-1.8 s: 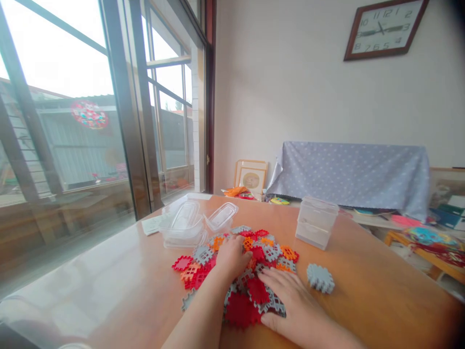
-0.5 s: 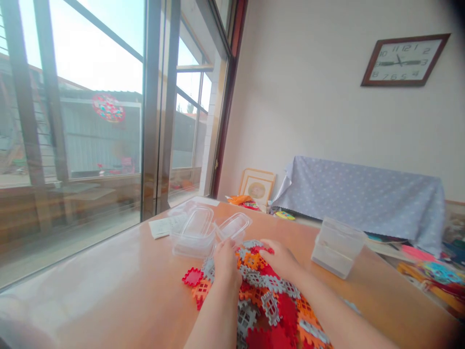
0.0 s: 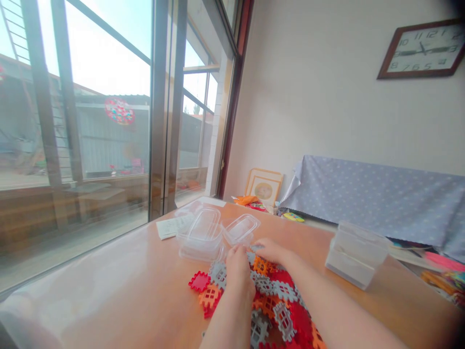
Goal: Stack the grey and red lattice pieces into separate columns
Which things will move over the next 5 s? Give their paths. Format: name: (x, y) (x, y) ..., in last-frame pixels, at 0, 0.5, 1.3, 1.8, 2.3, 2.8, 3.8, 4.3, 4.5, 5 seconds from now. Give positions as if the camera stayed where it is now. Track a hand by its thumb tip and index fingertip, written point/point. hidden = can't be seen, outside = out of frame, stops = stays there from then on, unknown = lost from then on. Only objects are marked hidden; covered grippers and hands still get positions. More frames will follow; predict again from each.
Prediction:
solid grey lattice piece: (255, 248) (263, 258) (289, 269) (359, 283) (376, 323) (377, 327) (379, 330) stops
pile of red, grey and orange lattice pieces: (262, 299) (268, 308) (281, 321) (281, 321) (281, 321) (281, 321) (281, 321) (272, 314) (272, 315) (269, 312)
left hand: (247, 246)/(246, 246) (252, 247)/(253, 248) (286, 267)/(280, 262) (311, 271)/(301, 272) (308, 270)/(299, 274) (302, 267)/(294, 271) (281, 258)/(278, 262) (263, 254)/(263, 252) (259, 255)/(258, 251) (243, 245)/(242, 240)
right hand: (255, 253)/(255, 254) (267, 252)/(266, 264) (298, 281)/(296, 253) (363, 301)/(351, 272) (390, 338)/(370, 302) (389, 340)/(370, 303) outside/(342, 303) outside/(296, 319) outside/(290, 310) (283, 278)/(275, 265)

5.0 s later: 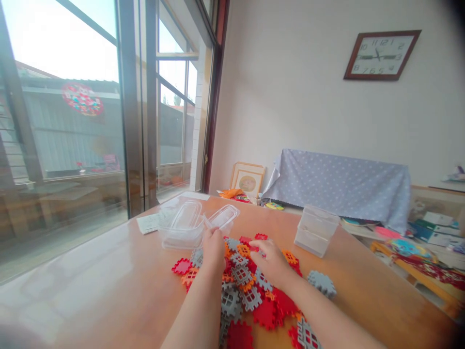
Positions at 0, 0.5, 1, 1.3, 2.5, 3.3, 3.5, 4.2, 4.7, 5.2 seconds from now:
solid grey lattice piece: hidden (231, 241) (251, 242) (294, 247) (323, 280) stops
left hand: (222, 231)/(221, 228) (220, 231)/(219, 229) (244, 231)/(244, 236) (249, 233)/(248, 238) (249, 236)/(248, 240) (254, 254)/(253, 254) (256, 250)/(257, 251) (229, 227)/(231, 229) (219, 225)/(220, 226) (220, 226)/(220, 226)
right hand: (254, 254)/(249, 245) (231, 247)/(231, 237) (255, 242)/(250, 237) (296, 254)/(291, 241) (327, 272)/(320, 261) (260, 309)/(254, 264) (259, 289)/(253, 258) (249, 264)/(251, 240) (226, 306)/(222, 264) (248, 265)/(237, 256)

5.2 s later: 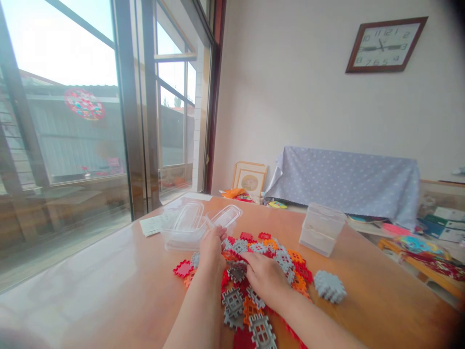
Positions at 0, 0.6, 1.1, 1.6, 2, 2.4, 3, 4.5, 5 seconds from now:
pile of red, grey and orange lattice pieces: (247, 279) (249, 279) (246, 273) (249, 280) (246, 285) (250, 287) (253, 288) (244, 282) (244, 281)
left hand: (222, 227)/(222, 228) (217, 225)/(217, 225) (219, 227)/(218, 225) (218, 226)/(218, 226) (218, 226)/(218, 226) (223, 227)/(222, 227) (241, 231)/(239, 232) (262, 258)/(254, 243) (256, 261)/(253, 251)
right hand: (252, 266)/(240, 257) (223, 309)/(220, 259) (226, 284)/(225, 267) (233, 271)/(227, 262) (255, 248)/(249, 241) (265, 244)/(266, 246) (300, 307)/(295, 283) (280, 236)/(289, 238) (269, 246)/(273, 248)

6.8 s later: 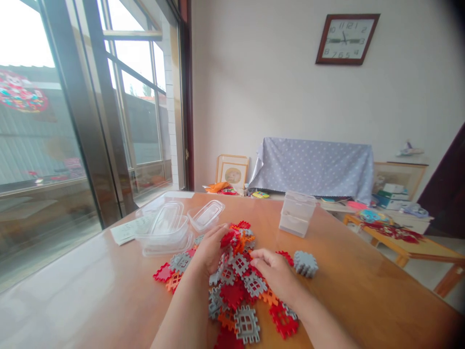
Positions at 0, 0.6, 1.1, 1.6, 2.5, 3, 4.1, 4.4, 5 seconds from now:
solid grey lattice piece: hidden hidden hidden hidden hidden hidden (216, 254) (229, 245) (250, 247)
left hand: (231, 226)/(234, 225) (226, 236)/(228, 234) (229, 244)/(232, 244) (242, 231)/(245, 236) (218, 229)/(219, 227) (191, 228)/(193, 227) (195, 227)/(197, 226) (214, 224)/(215, 226) (245, 241)/(240, 242)
right hand: (254, 260)/(250, 256) (250, 273)/(249, 252) (257, 261)/(252, 255) (255, 262)/(250, 258) (248, 276)/(243, 264) (212, 291)/(211, 284) (223, 248)/(225, 257) (238, 236)/(238, 248) (248, 251)/(250, 235)

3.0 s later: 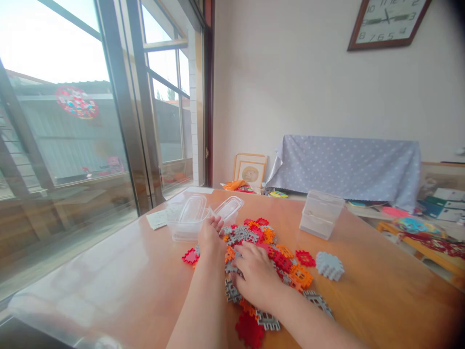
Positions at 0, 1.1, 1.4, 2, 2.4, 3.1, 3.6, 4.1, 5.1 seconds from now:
solid grey lattice piece: hidden (239, 244) (251, 237) (271, 240) (302, 242) (328, 258) (328, 258) stops
left hand: (214, 218)/(216, 218) (218, 218)/(219, 217) (236, 217)/(236, 219) (265, 234)/(260, 234) (281, 237)/(275, 239) (277, 231)/(270, 237) (275, 231)/(268, 238) (276, 230)/(269, 237) (264, 246)/(269, 247)
right hand: (234, 275)/(233, 270) (244, 239)/(245, 248) (258, 229)/(257, 241) (268, 244)/(270, 229) (302, 251)/(299, 232) (339, 267)/(328, 238) (334, 267)/(326, 240) (335, 267)/(326, 241) (288, 279)/(282, 254)

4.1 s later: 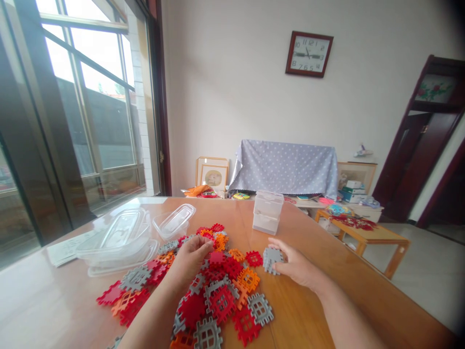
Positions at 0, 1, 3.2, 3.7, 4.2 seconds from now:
left hand: (216, 241)/(211, 249) (205, 261)/(212, 260) (190, 251)/(196, 252) (195, 266)/(197, 257) (215, 252)/(214, 244)
right hand: (276, 265)/(270, 240) (230, 293)/(227, 264) (240, 281)/(240, 268) (241, 281)/(238, 270) (237, 286)/(235, 274)

